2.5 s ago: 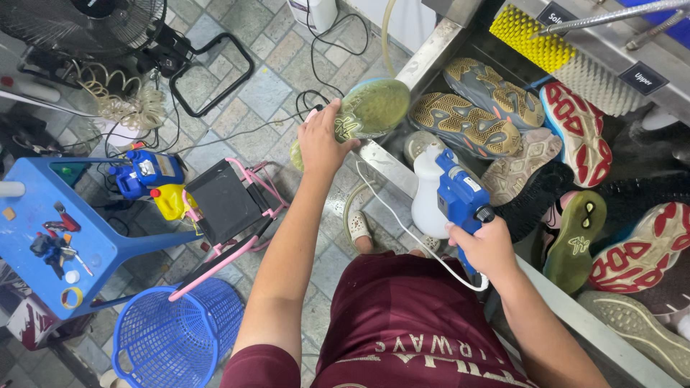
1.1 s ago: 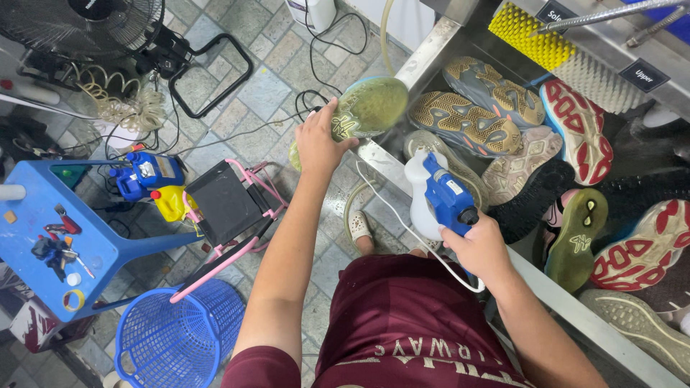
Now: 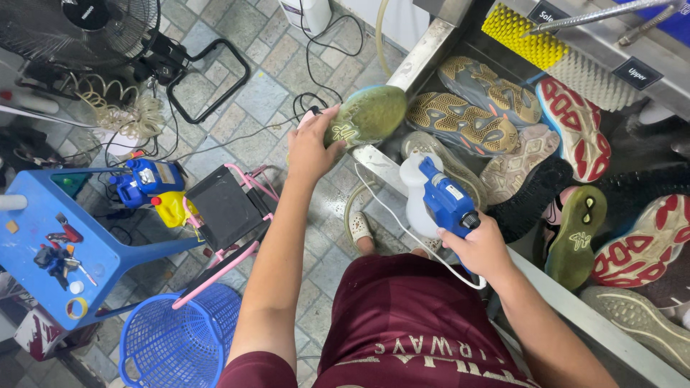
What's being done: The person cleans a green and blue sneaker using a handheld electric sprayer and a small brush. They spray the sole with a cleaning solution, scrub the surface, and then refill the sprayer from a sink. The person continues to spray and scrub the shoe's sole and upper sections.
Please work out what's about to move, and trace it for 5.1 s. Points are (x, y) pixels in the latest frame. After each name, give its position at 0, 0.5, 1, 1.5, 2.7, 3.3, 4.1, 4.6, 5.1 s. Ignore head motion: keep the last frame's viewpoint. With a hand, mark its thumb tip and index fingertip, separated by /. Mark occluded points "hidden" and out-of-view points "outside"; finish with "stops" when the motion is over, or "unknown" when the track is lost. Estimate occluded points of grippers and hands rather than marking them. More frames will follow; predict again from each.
blue electric spray gun: (448, 202) (442, 197) (436, 198) (429, 200) (419, 202) (429, 194) (422, 194) stops
white plastic sprayer bottle: (418, 197) (410, 190) (406, 189) (401, 191) (393, 195) (400, 189) (395, 187) stops
left hand: (345, 148)/(336, 109) (346, 144)/(335, 119) (344, 145)/(334, 118) (343, 146)/(335, 117) (328, 139)/(333, 109) stops
right hand: (442, 230)/(447, 223) (435, 228)/(438, 220) (429, 226)/(433, 215) (425, 228)/(429, 207) (420, 232)/(425, 207) (425, 225)/(431, 212) (419, 224)/(424, 206) (421, 229)/(424, 207) (420, 231)/(425, 204)

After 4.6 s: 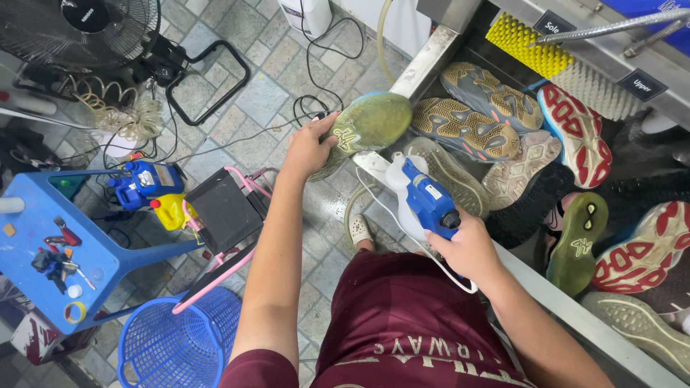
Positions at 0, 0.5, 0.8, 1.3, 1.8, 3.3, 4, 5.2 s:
pink and blue sneaker with green sole: (357, 128) (359, 130) (359, 130) (358, 130) (358, 130) (362, 126) (356, 129) outside
blue electric spray gun: (429, 202) (428, 203) (431, 200) (428, 201) (436, 200) (443, 184) (461, 206) (439, 241)
white plastic sprayer bottle: (402, 196) (402, 198) (402, 194) (401, 198) (410, 194) (416, 179) (424, 185) (411, 196)
left hand: (336, 141)/(336, 113) (336, 141)/(336, 114) (336, 140)/(336, 113) (336, 140)/(335, 113) (335, 139)/(334, 113) (340, 141)/(338, 114) (353, 158)/(337, 117) outside
right hand: (428, 234)/(432, 212) (428, 237)/(433, 210) (427, 231)/(432, 222) (428, 235)/(431, 218) (433, 231)/(438, 214) (432, 213)/(438, 209) (445, 230)/(448, 218) (413, 240)/(440, 219)

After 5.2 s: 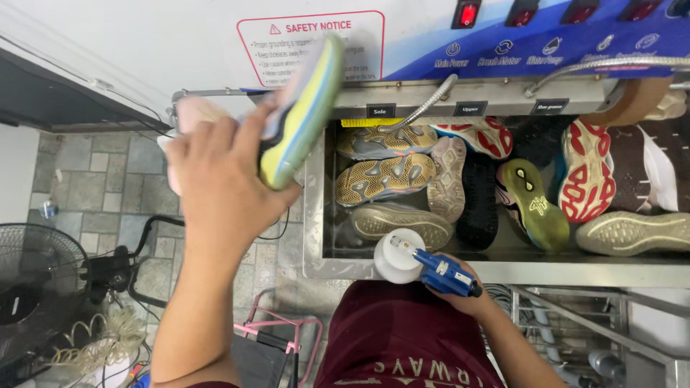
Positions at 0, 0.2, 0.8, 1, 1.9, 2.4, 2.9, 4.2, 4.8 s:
pink and blue sneaker with green sole: (282, 116) (334, 189) (385, 198) stops
blue electric spray gun: (446, 275) (492, 279) (547, 221) (521, 216) (434, 239) (413, 227) (410, 214) hidden hidden
white plastic sprayer bottle: (399, 255) (439, 246) (471, 214) (449, 218) (364, 246) (345, 241) (335, 232) (287, 284) (292, 271)
left hand: (290, 185)/(265, 110) (333, 236)/(329, 173) (431, 261)/(406, 191) (439, 254)/(401, 198) (318, 270)/(353, 224) (336, 286)/(314, 229) (281, 271)/(293, 222) (248, 318)/(287, 254) (250, 297)/(295, 241)
right hand: (428, 289)/(433, 257) (463, 282)/(469, 254) (506, 251)/(511, 235) (485, 249)/(488, 236) (402, 273)/(403, 257) (386, 266)/(383, 253) (386, 259)/(380, 244) unknown

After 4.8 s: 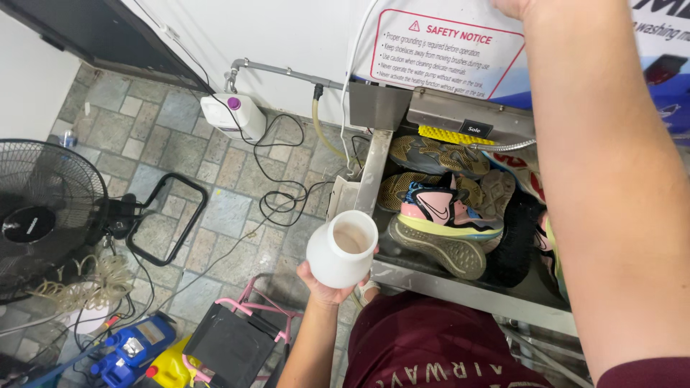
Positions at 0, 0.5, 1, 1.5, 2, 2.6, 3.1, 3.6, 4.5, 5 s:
white plastic sprayer bottle: (342, 249) (381, 257) (494, 304) outside outside outside outside outside outside outside
left hand: (298, 262)/(349, 220) (335, 251)/(383, 213) (460, 265)/(510, 276) outside outside outside outside outside outside outside

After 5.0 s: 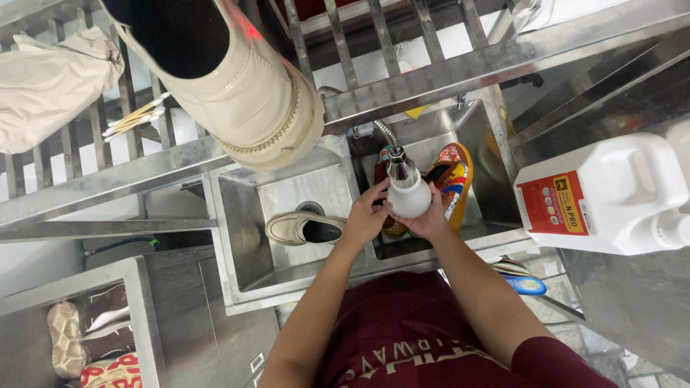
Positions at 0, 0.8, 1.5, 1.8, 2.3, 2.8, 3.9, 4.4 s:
white plastic sprayer bottle: (409, 195) (394, 202) (397, 206) (399, 204) (401, 203) (397, 200) (385, 201) (384, 203)
left hand: (391, 205)/(388, 178) (403, 201)/(385, 178) (388, 208)/(382, 189) (362, 204)/(361, 194) (359, 204)/(360, 196) (357, 203)/(358, 196) stops
right hand: (434, 181)/(404, 181) (416, 190)/(413, 185) (382, 205)/(391, 182) (386, 201)/(396, 181) (387, 200)/(394, 179) (384, 199)/(390, 176) (372, 199)/(378, 177) (371, 202)/(381, 182)

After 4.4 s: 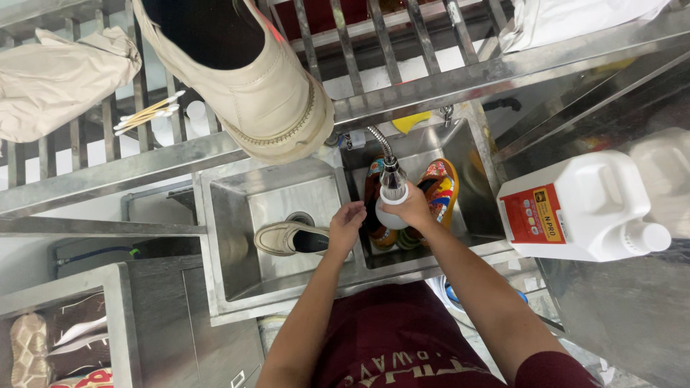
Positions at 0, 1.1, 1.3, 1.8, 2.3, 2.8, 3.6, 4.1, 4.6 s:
white plastic sprayer bottle: (392, 206) (412, 200) (388, 203) (376, 206) (379, 202) (398, 212) (371, 276) outside outside
left hand: (365, 212)/(363, 203) (346, 180)/(334, 164) (351, 176)/(341, 159) (220, 379)/(225, 324) (320, 185)/(318, 179) (354, 159)/(354, 155) (333, 253)/(330, 227) outside outside
right hand: (380, 206)/(385, 187) (398, 202)/(401, 182) (378, 205)/(381, 186) (363, 209)/(366, 189) (366, 204)/(370, 183) (385, 216)/(389, 193) (364, 292)/(357, 266) outside outside

